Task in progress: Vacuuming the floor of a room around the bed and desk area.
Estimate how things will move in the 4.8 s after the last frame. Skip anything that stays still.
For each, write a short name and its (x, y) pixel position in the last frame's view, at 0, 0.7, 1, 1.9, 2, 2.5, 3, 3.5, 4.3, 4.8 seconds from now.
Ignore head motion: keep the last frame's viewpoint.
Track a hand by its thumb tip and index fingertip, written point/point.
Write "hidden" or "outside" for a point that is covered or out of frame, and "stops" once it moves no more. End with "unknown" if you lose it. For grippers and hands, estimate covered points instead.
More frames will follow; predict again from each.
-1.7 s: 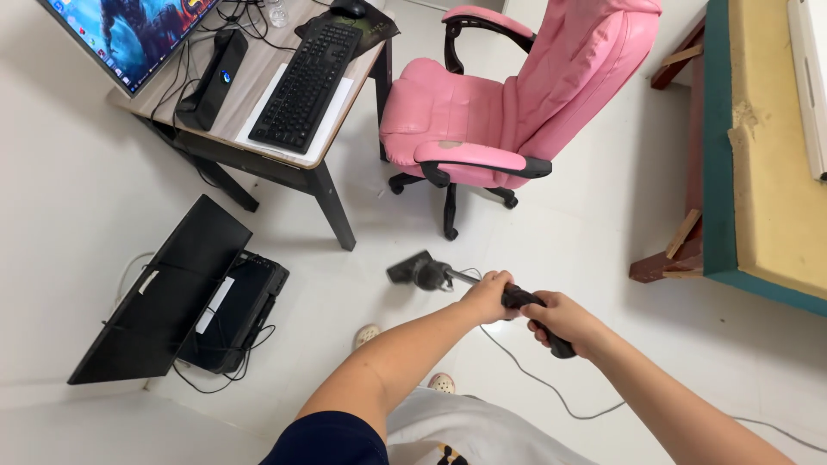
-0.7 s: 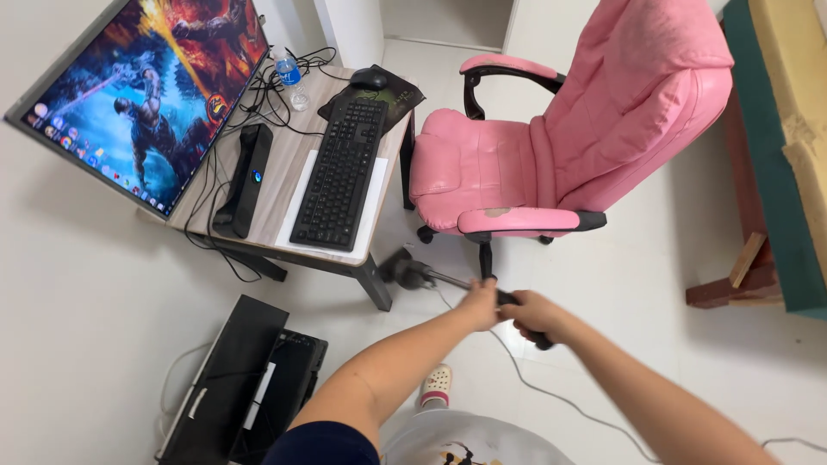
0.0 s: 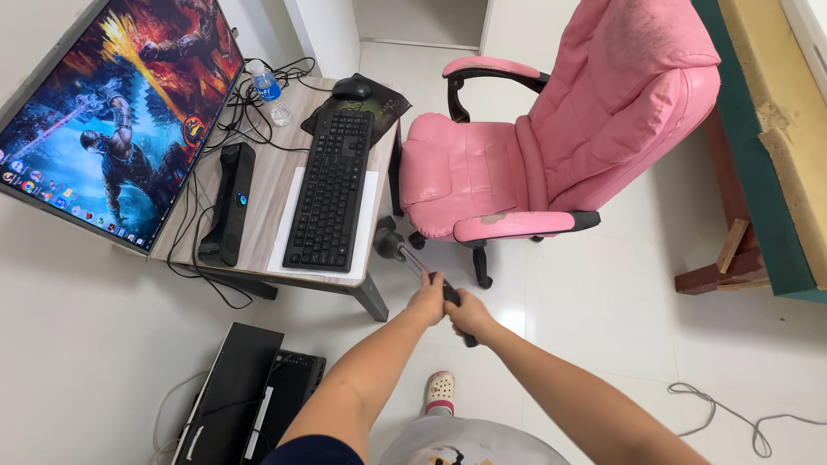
black corded stick vacuum: (416, 265) (523, 310) (512, 293) (673, 381) (672, 372) (689, 335) (636, 248) (736, 277) (723, 211) (692, 152)
pink office chair: (532, 158) (532, 158) (532, 158) (532, 158) (532, 158) (532, 158) (532, 158) (532, 158) (532, 158) (543, 144)
left hand: (440, 306)/(442, 272) (567, 378)/(563, 314) (539, 351)/(540, 299) (718, 440)/(717, 378) (713, 432)/(712, 374) (737, 390)/(728, 332) (664, 289)/(657, 253) (795, 329)/(782, 280) (727, 242)/(738, 211) (687, 124)/(680, 106)
right hand: (445, 305)/(447, 302) (580, 350)/(577, 355) (549, 338)/(548, 340) (764, 430)/(750, 433) (747, 419)/(739, 426) (774, 365)/(765, 372) (686, 280)/(679, 283) outside/(824, 314) (794, 223)/(787, 230) (693, 136)/(691, 146)

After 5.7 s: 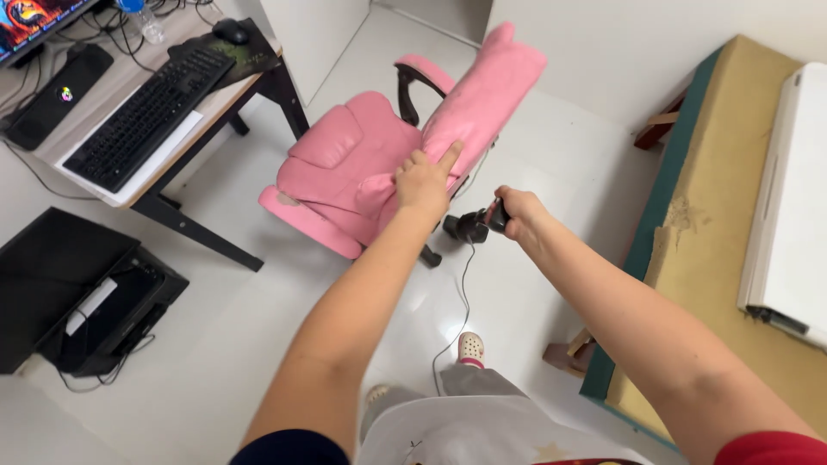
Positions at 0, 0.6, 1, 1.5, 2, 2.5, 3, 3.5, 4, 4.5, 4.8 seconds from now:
black corded stick vacuum: (487, 220) (459, 326) (472, 425) outside outside outside (467, 384) (518, 394) (429, 268) (418, 266) (400, 210)
pink office chair: (403, 161) (382, 232) (325, 276) (286, 305) (174, 394) (128, 407) stops
left hand: (436, 191)/(458, 140) (267, 322)/(305, 256) (391, 417)/(433, 316) outside/(372, 419) outside outside/(510, 462) (514, 403)/(515, 387) (570, 407)/(585, 391) (448, 315)/(464, 291) (472, 311)/(478, 290) (444, 232)/(447, 219)
right hand: (498, 186)/(497, 192) (482, 289)/(484, 295) (522, 396)/(525, 405) outside outside outside (517, 419)/(511, 413) (581, 416)/(579, 424) (448, 308)/(448, 310) (470, 310)/(466, 310) (439, 228)/(438, 230)

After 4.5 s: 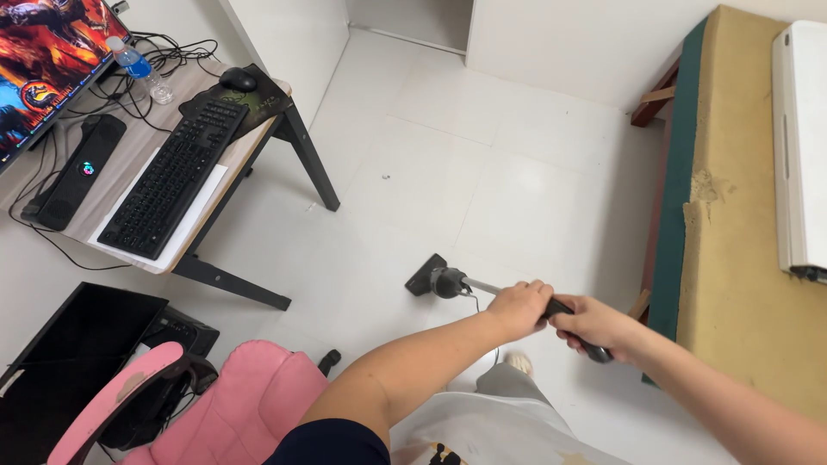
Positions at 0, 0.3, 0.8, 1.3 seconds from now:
black corded stick vacuum: (481, 285) (446, 231) (431, 189) (427, 189)
left hand: (542, 321)/(545, 299) (492, 246)/(492, 233) (472, 214)/(468, 186) (473, 189)/(468, 167)
right hand: (550, 322)/(543, 323) (493, 244)/(490, 246) (474, 210)/(469, 202) (486, 181)/(477, 182)

